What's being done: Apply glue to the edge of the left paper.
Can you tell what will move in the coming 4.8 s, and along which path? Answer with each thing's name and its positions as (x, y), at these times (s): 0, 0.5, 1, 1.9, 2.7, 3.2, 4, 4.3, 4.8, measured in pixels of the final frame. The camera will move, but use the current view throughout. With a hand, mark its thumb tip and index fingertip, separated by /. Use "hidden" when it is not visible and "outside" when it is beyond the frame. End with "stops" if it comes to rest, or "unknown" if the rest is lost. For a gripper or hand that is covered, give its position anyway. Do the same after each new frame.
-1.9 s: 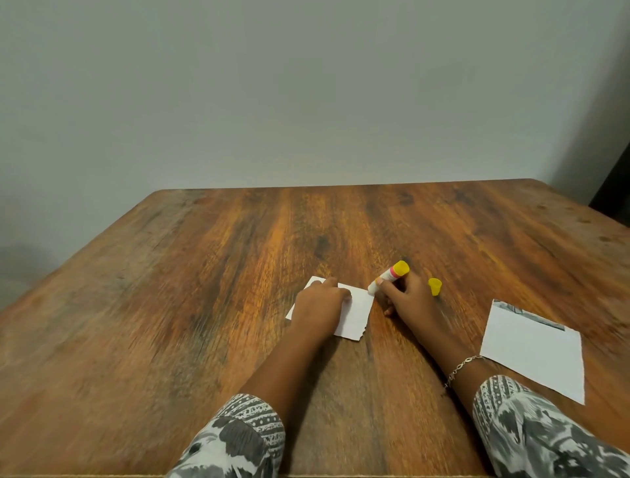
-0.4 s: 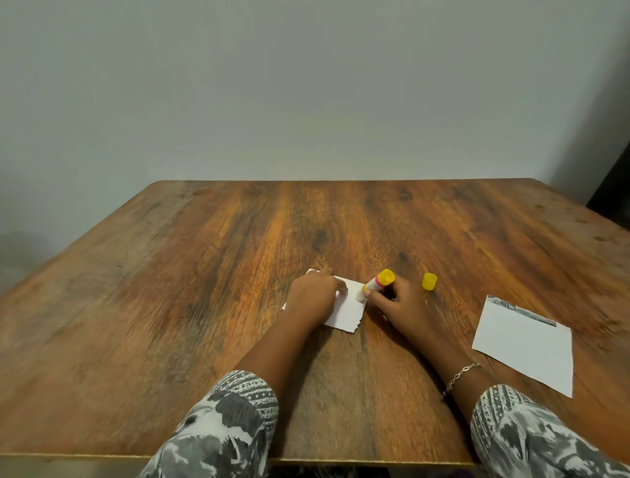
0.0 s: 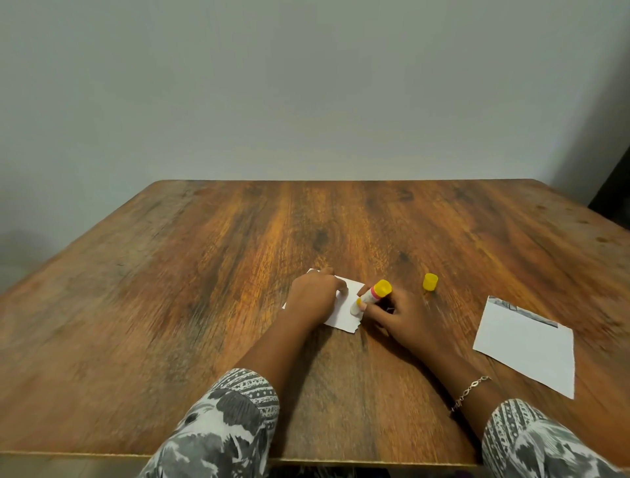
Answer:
white and yellow glue stick: (371, 297) (367, 310) (389, 290) (391, 288) (393, 285) (390, 267) (383, 268) (382, 270) (381, 283)
left hand: (333, 291)/(347, 285) (334, 290)/(347, 284) (325, 302)/(339, 287) (345, 292)/(329, 276) (333, 302)/(341, 292) (348, 292)/(343, 276) stops
right hand: (359, 301)/(359, 300) (357, 317)/(353, 311) (376, 291)/(371, 289) (382, 287)/(375, 284) (382, 285)/(384, 295) (378, 267)/(376, 267) (375, 270)/(371, 271) (371, 274)/(370, 272) (368, 285)/(368, 282)

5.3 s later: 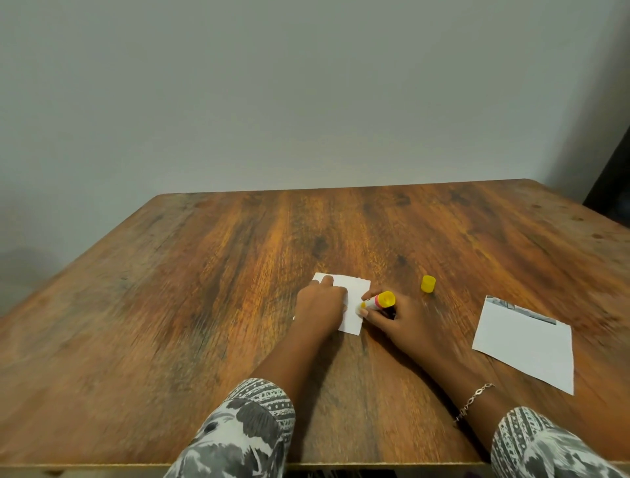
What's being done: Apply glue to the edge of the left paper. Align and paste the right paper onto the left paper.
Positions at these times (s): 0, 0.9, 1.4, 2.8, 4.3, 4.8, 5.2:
white paper square with printed strip: (527, 342) (527, 342) (527, 342) (524, 343) (374, 275) (351, 301) (360, 307)
white and yellow glue stick: (376, 304) (398, 315) (471, 277) (459, 271) stops
left hand: (343, 302)/(344, 282) (342, 301)/(344, 283) (342, 301)/(346, 281) (342, 301)/(345, 283) (334, 264)/(334, 273) (319, 287)/(318, 279) (319, 278)/(322, 279)
right hand: (360, 308)/(360, 299) (386, 315)/(381, 306) (459, 279)/(459, 264) (490, 314)/(485, 297) (399, 273)/(402, 279) (384, 275)/(378, 270) (386, 282)/(383, 283)

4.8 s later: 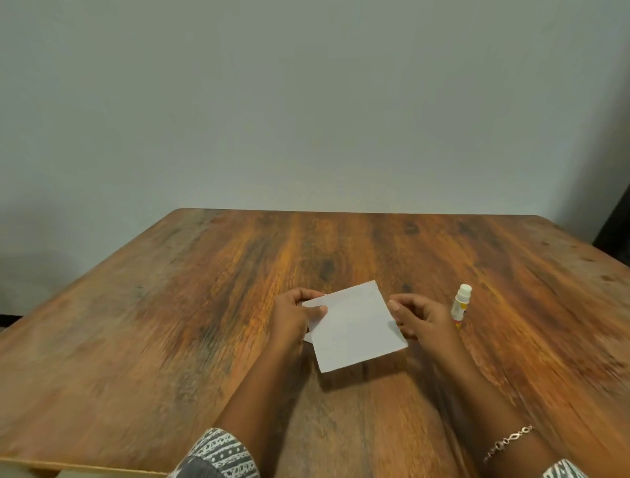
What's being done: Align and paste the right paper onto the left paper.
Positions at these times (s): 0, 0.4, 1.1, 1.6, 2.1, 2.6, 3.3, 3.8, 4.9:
white paper square with torn edge: (309, 336) (309, 336) (333, 312) (345, 292) (359, 309) (363, 309) (366, 311) (369, 312) (374, 311)
white paper square with printed strip: (354, 325) (363, 332) (376, 336) (359, 324) (362, 314) (367, 313) (369, 315) (371, 314) (374, 311)
left hand: (324, 310)/(323, 302) (325, 301)/(327, 302) (320, 321)/(309, 316) (323, 294)/(328, 288) (329, 287)/(337, 281) (332, 286)/(339, 280) (336, 284)/(342, 280) stops
right hand: (387, 302)/(382, 297) (389, 310)/(386, 310) (401, 316)/(400, 310) (391, 294)/(388, 291) (393, 287)/(391, 279) (398, 288)/(395, 282) (398, 290)/(398, 286) (402, 292)/(402, 288) (406, 289)/(405, 287)

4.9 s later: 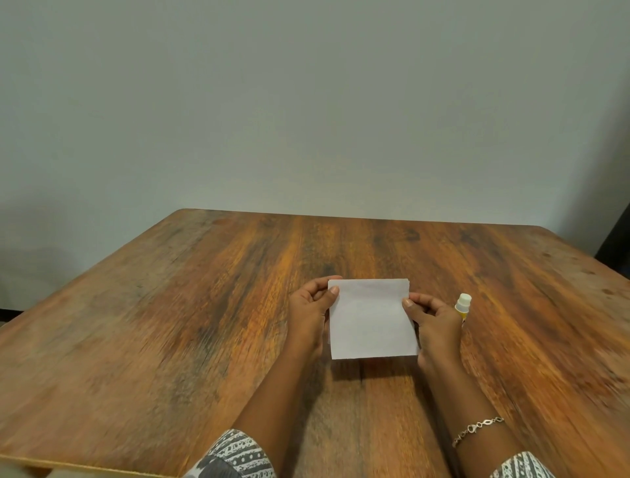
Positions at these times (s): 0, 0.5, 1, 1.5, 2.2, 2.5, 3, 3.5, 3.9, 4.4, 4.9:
white paper square with torn edge: (372, 318) (372, 319) (365, 314) (361, 310) (353, 304) (355, 312) (343, 297) (341, 294) (348, 296) (355, 310) (348, 314)
white paper square with printed strip: (372, 318) (372, 319) (365, 314) (361, 310) (353, 304) (355, 312) (343, 297) (341, 294) (348, 296) (355, 310) (348, 314)
left hand: (335, 287)/(341, 282) (334, 287)/(341, 282) (333, 284)/(339, 283) (328, 276)/(332, 276) (337, 261)/(340, 261) (334, 260)/(339, 260) (314, 250)/(317, 250) (303, 250)/(308, 252) (309, 252)/(314, 256) (377, 264)/(375, 263) (361, 260)/(362, 264)
right hand: (406, 297)/(405, 294) (407, 297)/(406, 295) (406, 283)/(403, 281) (409, 277)/(405, 272) (337, 261)/(341, 262) (337, 263)/(339, 265) (363, 268)/(363, 271) (394, 269)/(391, 271) (385, 268)/(384, 273) (372, 271)/(371, 272) (360, 271)/(359, 273)

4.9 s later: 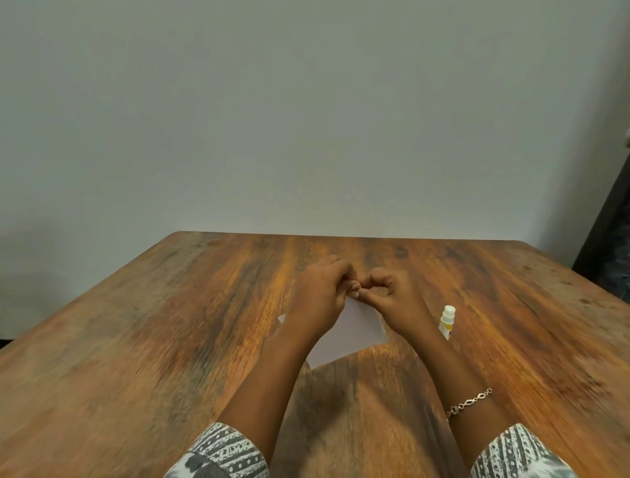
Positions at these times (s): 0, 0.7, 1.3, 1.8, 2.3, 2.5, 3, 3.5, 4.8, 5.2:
white paper square with torn edge: (340, 327) (332, 317) (330, 304) (340, 312) (340, 322) (340, 330) (335, 311) (338, 308) (325, 319) (326, 315)
white paper square with printed strip: (340, 327) (332, 317) (330, 304) (340, 312) (340, 322) (340, 330) (335, 311) (338, 308) (325, 319) (326, 315)
left hand: (350, 276)/(351, 279) (330, 264)/(331, 267) (304, 259)/(311, 264) (330, 258)/(331, 255) (359, 276)/(359, 281) (352, 276)/(356, 279) (326, 257)/(330, 260) (308, 260)/(315, 261) (340, 266)/(338, 268) (321, 262)/(326, 267)
right hand: (349, 286)/(348, 288) (361, 300)/(363, 303) (371, 297)/(368, 292) (366, 284)/(365, 289) (357, 287)/(355, 287) (353, 286)/(351, 286) (361, 304)/(358, 305) (376, 299)/(373, 302) (360, 315)/(361, 317) (369, 312)/(368, 314)

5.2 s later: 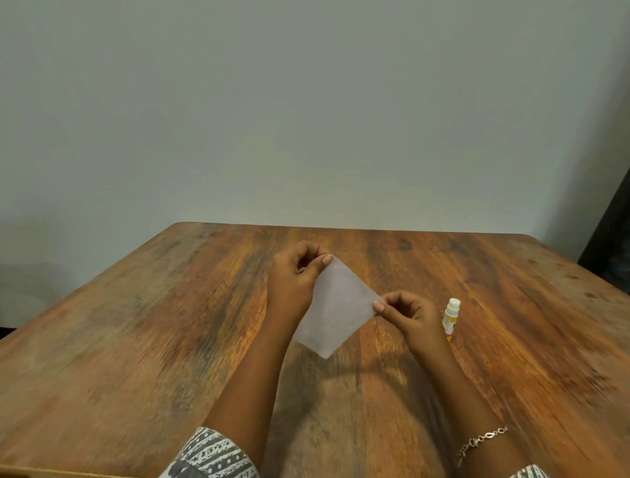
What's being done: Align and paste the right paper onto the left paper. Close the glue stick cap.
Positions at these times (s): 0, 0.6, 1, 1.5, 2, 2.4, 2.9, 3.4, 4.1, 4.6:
white paper square with torn edge: (331, 306) (336, 296) (335, 316) (333, 325) stops
white paper square with printed strip: (331, 306) (336, 296) (335, 316) (333, 325) stops
white and yellow glue stick: (450, 320) (450, 320) (450, 320) (450, 320) (450, 320) (450, 320) (450, 319) (370, 321) stops
left hand: (325, 253)/(331, 258) (306, 285)/(311, 283) (303, 329)/(314, 327) (297, 338)/(310, 344) (337, 320)/(344, 309) (347, 335)/(352, 329) (352, 334)/(354, 330) (367, 330)/(357, 305) (369, 328)/(372, 320) (371, 328)/(373, 317)
right hand: (374, 304)/(372, 306) (368, 306)/(366, 302) (375, 328)/(359, 321) (369, 338)/(355, 335) (388, 342)/(381, 336) (454, 342)/(461, 332) (437, 330)/(445, 322) (362, 332)/(360, 318) (364, 347)/(358, 332) (364, 343)/(363, 336)

